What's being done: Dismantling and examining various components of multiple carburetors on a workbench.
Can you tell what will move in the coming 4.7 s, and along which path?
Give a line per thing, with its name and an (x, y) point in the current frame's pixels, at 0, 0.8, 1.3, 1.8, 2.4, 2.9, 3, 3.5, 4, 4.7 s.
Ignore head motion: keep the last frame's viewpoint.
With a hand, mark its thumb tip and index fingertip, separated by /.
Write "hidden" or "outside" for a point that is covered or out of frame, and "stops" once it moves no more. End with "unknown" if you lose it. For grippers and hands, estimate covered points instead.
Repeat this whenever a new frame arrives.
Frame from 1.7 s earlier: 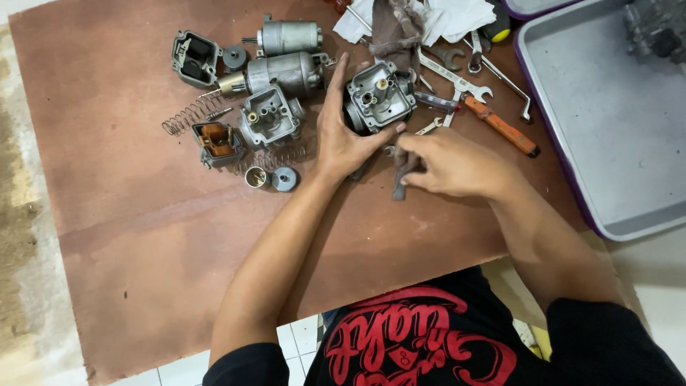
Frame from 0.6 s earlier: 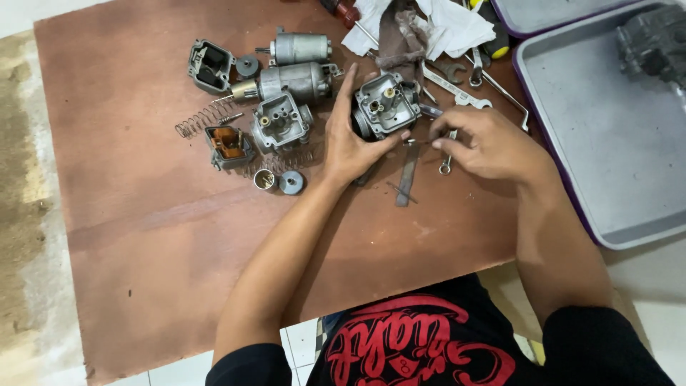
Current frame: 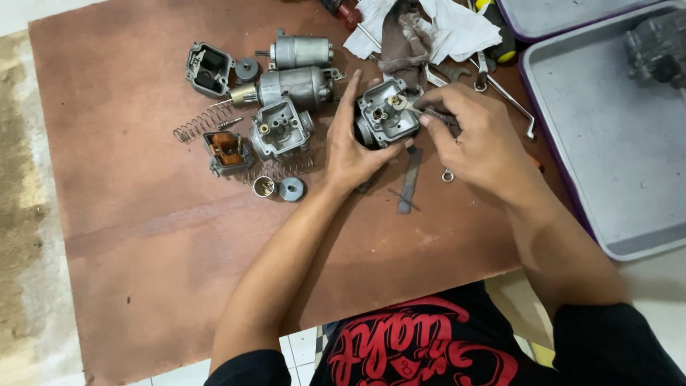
small open-end wrench: (427, 113) (487, 85) (434, 114) (416, 141) (419, 129) (415, 129) (415, 128) (406, 111) (410, 107) (400, 75)
left hand: (410, 144)/(356, 73) (410, 143)/(357, 72) (410, 143)/(357, 73) (409, 142)/(356, 73) (409, 139)/(359, 74) (412, 139)/(361, 74) (412, 139)/(361, 74) (406, 136)/(372, 78) (399, 141)/(381, 96) (404, 144)/(378, 86)
right hand: (427, 121)/(421, 102) (469, 80)/(466, 75) (436, 126)/(434, 112) (409, 135)/(410, 124) (414, 126)/(410, 115) (422, 136)/(412, 111) (424, 137)/(412, 109) (411, 112)/(423, 125) (421, 97)/(438, 119) (361, 39)/(375, 31)

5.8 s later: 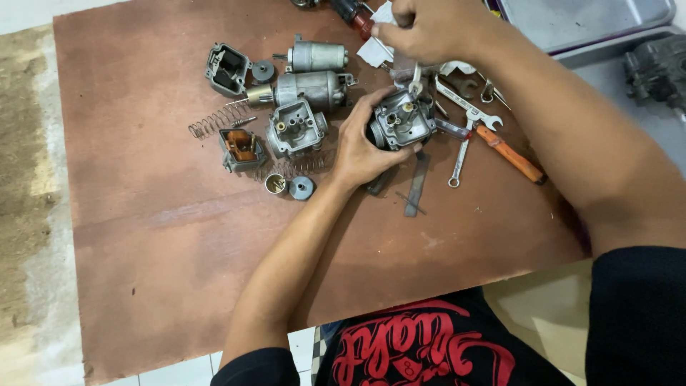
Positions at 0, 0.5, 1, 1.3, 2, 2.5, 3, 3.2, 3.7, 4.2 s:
small open-end wrench: (417, 73) (465, 134) (440, 160) (449, 164) stops
right hand: (381, 31)/(414, 39) (468, 116)/(476, 114) (462, 152)/(454, 138) (456, 117)/(457, 107) (423, 108)/(420, 94) (427, 104)/(416, 100) (432, 101)/(414, 93) (428, 104)/(417, 99) stops

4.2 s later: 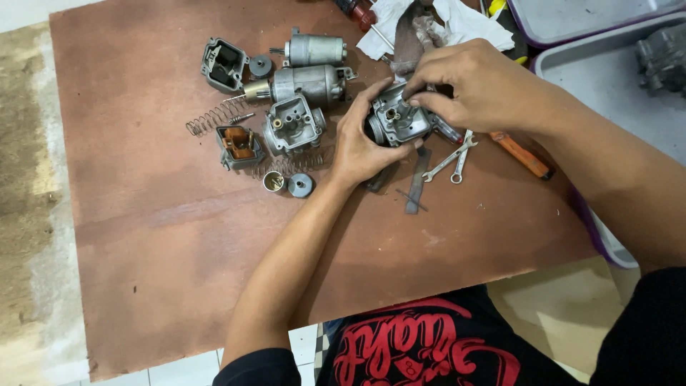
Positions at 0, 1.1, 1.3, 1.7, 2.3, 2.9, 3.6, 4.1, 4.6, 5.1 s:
small brass jet: (408, 100) (404, 98) (378, 79) (256, 60) hidden hidden hidden hidden hidden hidden
left hand: (417, 145)/(390, 80) (417, 144)/(388, 81) (417, 143)/(384, 84) (415, 142)/(387, 94) (416, 144)/(388, 86) (418, 143)/(377, 68) (419, 144)/(378, 70) (419, 145)/(379, 76) (418, 145)/(376, 71) (418, 145)/(379, 66)
right hand: (424, 97)/(412, 92) (424, 97)/(408, 86) (393, 77)/(382, 67) (274, 60)/(270, 56) (250, 45)/(239, 40) (439, 112)/(431, 95) (439, 79)/(439, 73) (256, 37)/(256, 35) (304, 40)/(304, 28) (437, 88)/(420, 70)

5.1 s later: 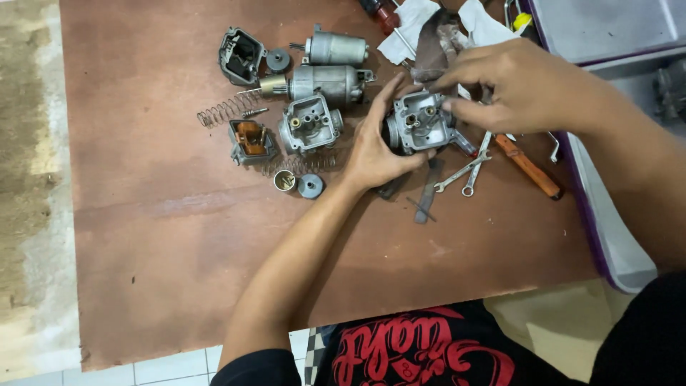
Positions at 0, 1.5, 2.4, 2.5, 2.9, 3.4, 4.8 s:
grey carburetor body: (419, 122) (432, 111) (434, 109) (435, 110) (455, 83) (436, 102) (330, 11)
left hand: (432, 157)/(401, 75) (429, 156)/(400, 66) (420, 151)/(402, 67) (421, 151)/(403, 67) (426, 151)/(400, 69) (419, 137)/(383, 61) (420, 142)/(424, 110)
right hand: (460, 104)/(444, 84) (467, 132)/(433, 77) (464, 133)/(433, 77) (462, 135)/(434, 75) (477, 118)/(464, 33) (468, 130)/(448, 66) (324, 21)/(342, 18)

